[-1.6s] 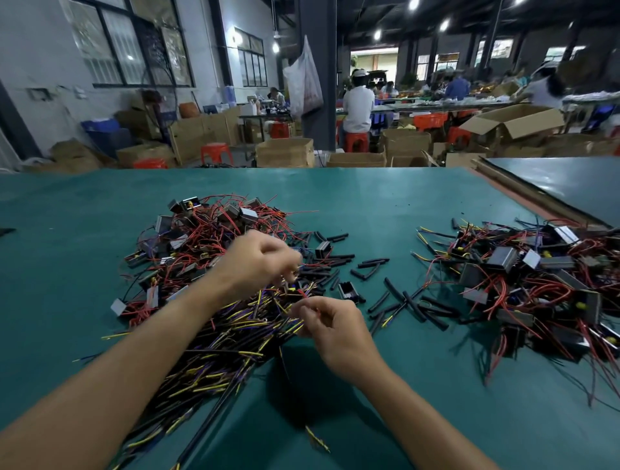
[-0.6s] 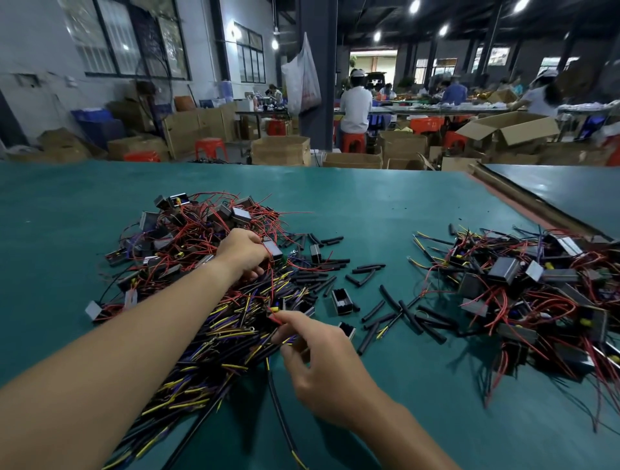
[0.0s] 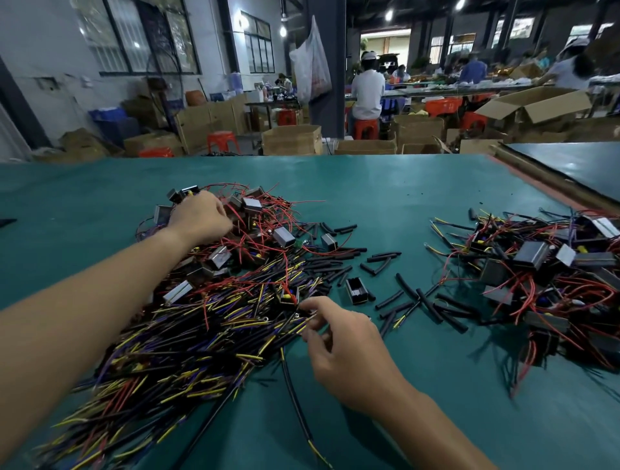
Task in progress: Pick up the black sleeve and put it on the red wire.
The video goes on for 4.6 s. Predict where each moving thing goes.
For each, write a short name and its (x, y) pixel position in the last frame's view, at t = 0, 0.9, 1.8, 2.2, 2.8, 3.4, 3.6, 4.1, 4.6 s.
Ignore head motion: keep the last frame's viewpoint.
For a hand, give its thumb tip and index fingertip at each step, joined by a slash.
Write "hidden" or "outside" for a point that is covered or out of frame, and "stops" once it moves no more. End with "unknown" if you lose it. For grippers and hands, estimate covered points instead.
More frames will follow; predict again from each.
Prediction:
grey metal module with red wires and circuit board: (284, 236) (284, 236) (284, 236) (284, 236) (284, 236) (288, 235) (294, 222) (242, 113) (254, 174)
dark grey metal module with red wires: hidden hidden (241, 192) (220, 196) (364, 177) (450, 285) stops
left hand: (224, 226)/(226, 229) (250, 258)/(242, 257) (242, 187)/(249, 193) (234, 181)/(233, 196) (349, 169)/(355, 163) (273, 236)/(281, 228) (284, 227)/(281, 224) (252, 120)/(249, 130) (265, 183)/(249, 205)
right hand: (306, 329)/(294, 306) (301, 346)/(289, 353) (305, 343)/(292, 350) (306, 343)/(295, 351) (308, 347)/(294, 352) (307, 345)/(297, 348) stops

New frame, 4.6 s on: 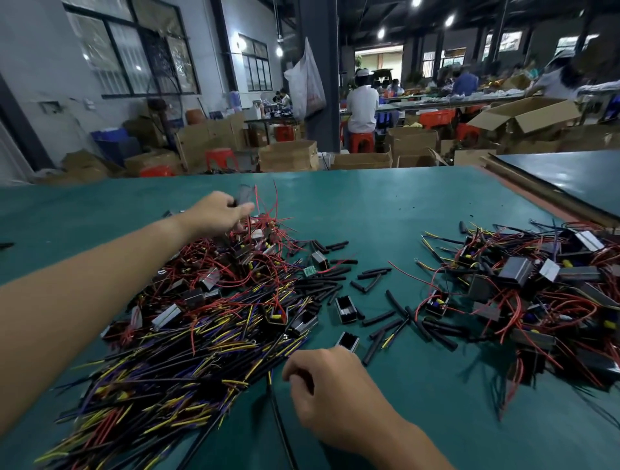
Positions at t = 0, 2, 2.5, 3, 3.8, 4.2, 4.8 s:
grey metal module with red wires and circuit board: (242, 197) (172, 135) (164, 113) (152, 79) (278, 318) (257, 315) (310, 345)
grey metal module with red wires and circuit board: hidden (212, 177) hidden hidden (357, 287) (343, 320) (406, 347)
left hand: (253, 204)/(238, 226) (186, 126)/(188, 131) unknown
right hand: (293, 368)/(284, 373) (292, 375)/(285, 379) (291, 375)/(286, 379) (297, 372)/(284, 371) (346, 303)/(348, 277) (357, 311)/(357, 278) (403, 301)/(392, 278)

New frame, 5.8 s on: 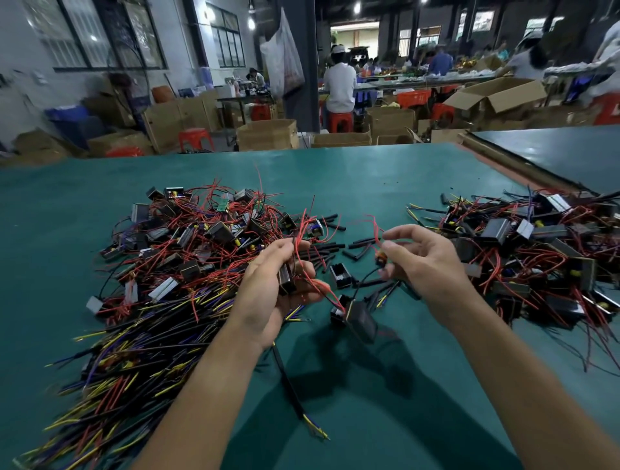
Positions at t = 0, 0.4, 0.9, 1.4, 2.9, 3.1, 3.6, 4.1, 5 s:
grey metal module with red wires and circuit board: (287, 277) (307, 282) (306, 285) (311, 294) (318, 314) (316, 318) (309, 315) (342, 378) (342, 385)
grey metal module with red wires and circuit board: (360, 320) (369, 322) (371, 317) (395, 303) (376, 354) (378, 354) (381, 345) (405, 349) (410, 346)
small grey metal casing: (341, 310) (341, 310) (341, 310) (341, 310) (341, 310) (341, 310) (341, 310) (334, 311) (308, 286)
left hand: (291, 243)/(310, 247) (312, 246)/(334, 249) (307, 248)/(323, 248) (322, 265)/(332, 263) (341, 278)/(342, 286) (338, 281)/(340, 291) (323, 259)/(327, 283) (332, 298)/(322, 272) (315, 292)/(309, 283)
right hand: (383, 245)/(383, 242) (345, 269)/(354, 283) (339, 264)/(343, 277) (383, 236)/(371, 246) (375, 244)/(362, 253) (385, 248)/(377, 249) (419, 211)/(425, 246) (385, 252)/(420, 302) (359, 303)/(379, 309)

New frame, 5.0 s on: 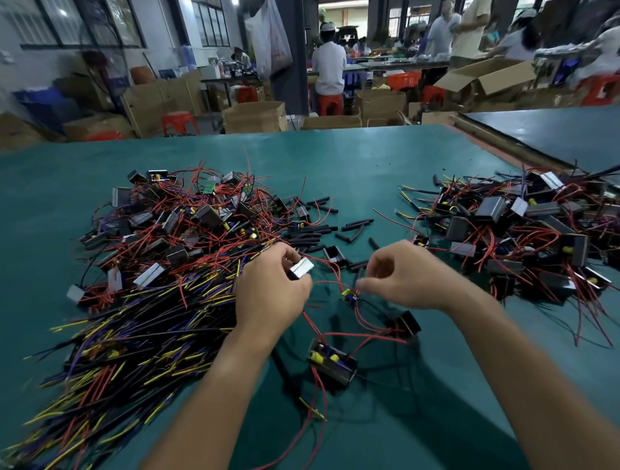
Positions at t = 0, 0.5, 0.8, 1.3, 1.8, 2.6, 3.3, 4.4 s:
grey metal module with red wires and circuit board: (335, 366) (335, 366) (349, 367) (350, 361) (348, 359) (343, 328) (355, 328) (352, 269)
grey metal module with red wires and circuit board: (404, 326) (393, 297) (390, 283) (395, 281) (402, 299) hidden hidden (334, 339)
small grey metal casing: (300, 268) (301, 278) (301, 285) (301, 285) (301, 285) hidden hidden hidden
left hand: (307, 274)/(301, 265) (374, 322)/(362, 313) (379, 339)/(368, 316) (378, 342)/(365, 316) (368, 330)/(365, 334) (347, 307)/(343, 315) (353, 344)/(354, 319) (359, 290)/(359, 308)
right hand: (352, 284)/(373, 290) (369, 253)/(364, 237) (385, 237)/(377, 224) (387, 235)/(387, 222) (388, 242)/(388, 240) (401, 356)/(403, 357) (417, 291)/(400, 300) (383, 276)/(384, 274)

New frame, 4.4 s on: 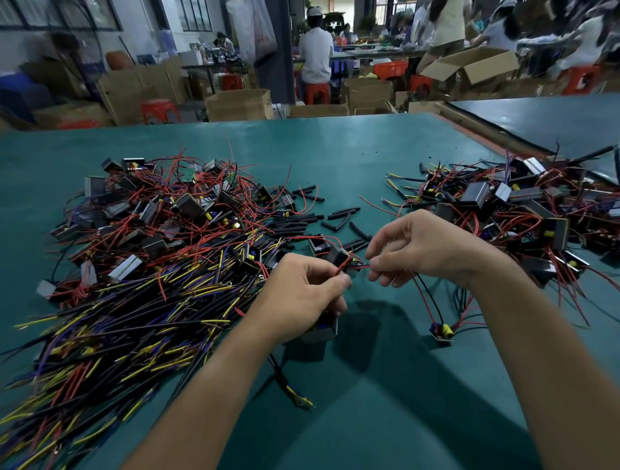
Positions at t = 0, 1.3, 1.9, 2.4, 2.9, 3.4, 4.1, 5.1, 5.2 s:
grey metal module with red wires and circuit board: (338, 257) (340, 321) (340, 309) (358, 297) (348, 278) (351, 294) (347, 291) (351, 283) (352, 271)
grey metal module with red wires and circuit board: (320, 329) (298, 313) (299, 358) (301, 364) (309, 345) (306, 359) (317, 314) (299, 346) (284, 363)
left hand: (345, 278)/(345, 296) (316, 249)/(322, 261) (321, 273)/(327, 282) (350, 280)/(346, 291) (323, 253)/(324, 264) (335, 278)/(338, 289) (314, 255)/(314, 254) (287, 304)/(292, 301) (277, 315)/(282, 306)
right hand: (369, 264)/(370, 261) (377, 332)/(379, 333) (338, 257)/(337, 255) (336, 261)/(336, 244) (348, 247)/(359, 201) (357, 249)/(355, 247) (360, 210)/(363, 212) (397, 322)/(384, 314) (390, 290)/(384, 285)

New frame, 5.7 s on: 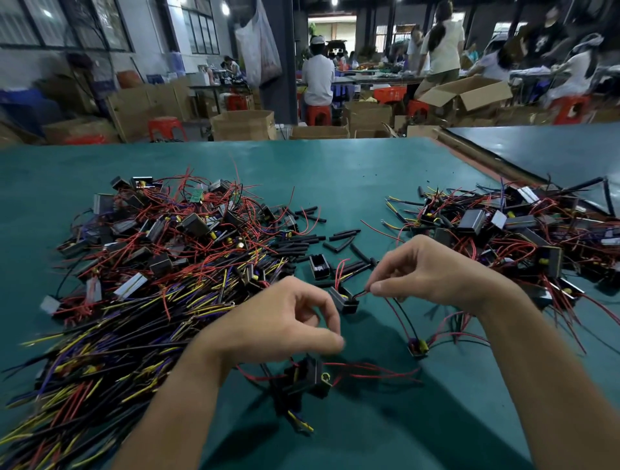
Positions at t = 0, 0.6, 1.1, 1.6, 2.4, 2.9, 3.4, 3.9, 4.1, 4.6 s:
short black sleeve: hidden hidden hidden hidden hidden hidden (370, 309) (364, 268) stops
grey metal module with red wires and circuit board: (343, 299) (338, 301) (332, 300) (333, 305) (334, 312) (343, 307) (344, 305) (336, 315) (336, 317) (333, 320)
grey metal module with red wires and circuit board: (308, 374) (315, 367) (307, 389) stops
left hand: (338, 341)/(335, 340) (322, 289)/(341, 305) (363, 302)/(362, 297) (345, 281)/(344, 271) (352, 286)/(348, 289) (336, 286)/(341, 281) (341, 290)/(342, 291) (352, 296)/(353, 298) (348, 294)/(356, 293) (349, 293)/(356, 293)
right hand: (367, 289)/(369, 293) (348, 288)/(354, 293) (339, 287)/(342, 288) (310, 248)/(306, 249) (344, 271)/(340, 272) (359, 267)/(361, 275) (357, 297)/(359, 292) (366, 256)/(370, 264) (363, 255)/(368, 262) (361, 254)/(367, 261)

